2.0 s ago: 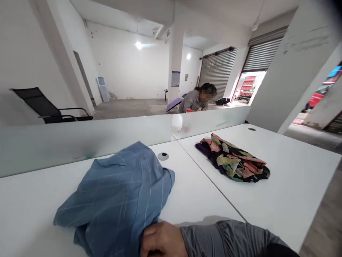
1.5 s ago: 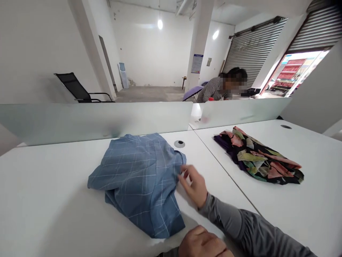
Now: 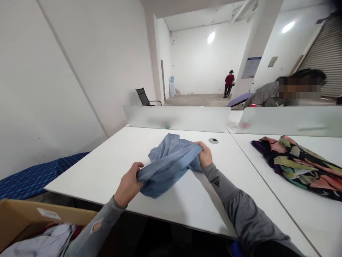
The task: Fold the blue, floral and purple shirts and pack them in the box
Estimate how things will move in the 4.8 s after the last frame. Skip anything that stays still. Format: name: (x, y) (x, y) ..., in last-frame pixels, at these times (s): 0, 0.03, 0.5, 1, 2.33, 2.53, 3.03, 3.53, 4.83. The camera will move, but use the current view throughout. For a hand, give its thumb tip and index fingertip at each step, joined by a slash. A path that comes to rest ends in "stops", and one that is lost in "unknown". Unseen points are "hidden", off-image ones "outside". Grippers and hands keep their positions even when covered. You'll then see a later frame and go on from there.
blue checked shirt: (170, 163) (172, 163) (194, 135) (190, 169) (179, 171) (177, 168) (181, 182) (185, 183) (184, 176)
left hand: (142, 177)/(145, 166) (139, 175)/(143, 166) (97, 115)/(98, 102) (132, 109)/(133, 110) (107, 145)/(105, 146) (149, 170)/(147, 164) (142, 188)/(144, 192) (160, 150)/(166, 148) (166, 154)/(167, 148)

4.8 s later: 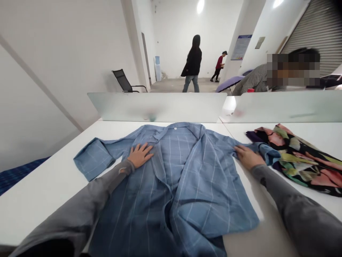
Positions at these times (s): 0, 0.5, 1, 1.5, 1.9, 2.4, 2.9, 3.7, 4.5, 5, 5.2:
blue checked shirt: (174, 182) (174, 182) (175, 185) (180, 197) (180, 205) (181, 211) (181, 188) (176, 174) (176, 176) (168, 173) (177, 174)
left hand: (151, 155)/(152, 147) (146, 191)/(139, 188) (103, 229)/(97, 227) (97, 237)/(105, 227) (103, 252)/(112, 239) outside outside (160, 160)/(160, 164) (154, 156)/(155, 160) (149, 153)/(151, 155) (163, 165)/(162, 154)
right hand: (237, 152)/(232, 147) (238, 211)/(233, 195) outside (264, 228)/(260, 215) (264, 253)/(254, 239) outside outside (195, 132)/(195, 135) (189, 129)/(190, 130) (167, 125)/(168, 127) (171, 125)/(171, 126)

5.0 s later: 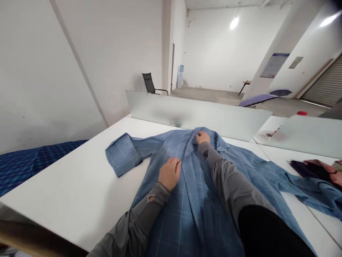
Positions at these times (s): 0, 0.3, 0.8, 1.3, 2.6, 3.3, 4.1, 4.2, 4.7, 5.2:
blue checked shirt: (192, 189) (197, 192) (198, 198) hidden (200, 194) (195, 198) (212, 217) (212, 217) (215, 228) (209, 212)
left hand: (180, 163)/(181, 166) (192, 180)/(191, 168) (197, 190)/(194, 169) (224, 220)/(222, 206) (201, 188)/(203, 186) (225, 233)/(225, 204) (172, 170)/(171, 161) (174, 172)/(173, 162) (176, 176)/(175, 165) (177, 178)/(174, 167)
right hand: (196, 136)/(195, 137) (199, 137)/(199, 137) (214, 149)/(215, 153) unknown

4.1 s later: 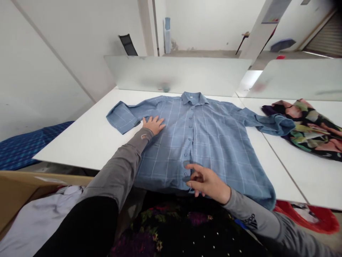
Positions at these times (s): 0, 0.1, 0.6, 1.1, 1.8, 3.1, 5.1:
blue checked shirt: (192, 143) (192, 143) (195, 149) (195, 148) (192, 149) (196, 142) (189, 144)
left hand: (164, 125)/(163, 119) (166, 125)/(165, 120) (169, 128)/(167, 121) (169, 129)/(166, 123) (168, 132)/(165, 125) (210, 132)/(208, 125) (132, 122)/(127, 122)
right hand: (188, 184)/(185, 169) (185, 189)/(182, 171) (190, 197)/(192, 195) (193, 204)/(185, 204) (250, 150)/(245, 142) (317, 70)/(313, 67) (216, 127)/(213, 121)

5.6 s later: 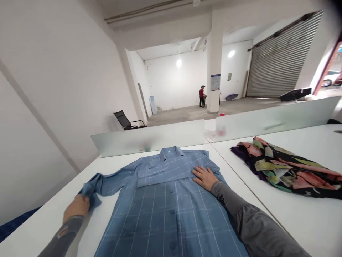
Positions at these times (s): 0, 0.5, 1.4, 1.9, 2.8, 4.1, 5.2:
blue checked shirt: (172, 203) (174, 205) (178, 208) (176, 203) (176, 210) (178, 206) (174, 218)
right hand: (194, 179)/(191, 171) (210, 157)/(202, 158) (216, 160)/(217, 154) (207, 163)/(209, 161) (215, 165)/(213, 165) unknown

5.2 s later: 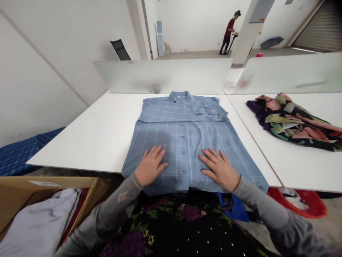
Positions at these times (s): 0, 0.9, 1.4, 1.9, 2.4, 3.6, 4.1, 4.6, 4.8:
blue checked shirt: (184, 143) (188, 155) (187, 131) (184, 117) (184, 127) (186, 148) (193, 147) (153, 140) (153, 141)
left hand: (164, 164)/(165, 152) (133, 196)/(136, 188) (126, 120)/(129, 118) (149, 118)/(149, 114) (152, 138)/(161, 134) (148, 119)/(143, 116) (197, 146)/(196, 135) (161, 175)/(166, 167) (164, 186)/(165, 169)
right hand: (203, 169)/(199, 155) (276, 208)/(267, 201) (266, 108)/(263, 114) (219, 114)/(217, 110) (217, 147)/(211, 139) (232, 129)/(236, 134) (228, 135)/(226, 130) (139, 120)/(140, 121) (142, 127)/(142, 120)

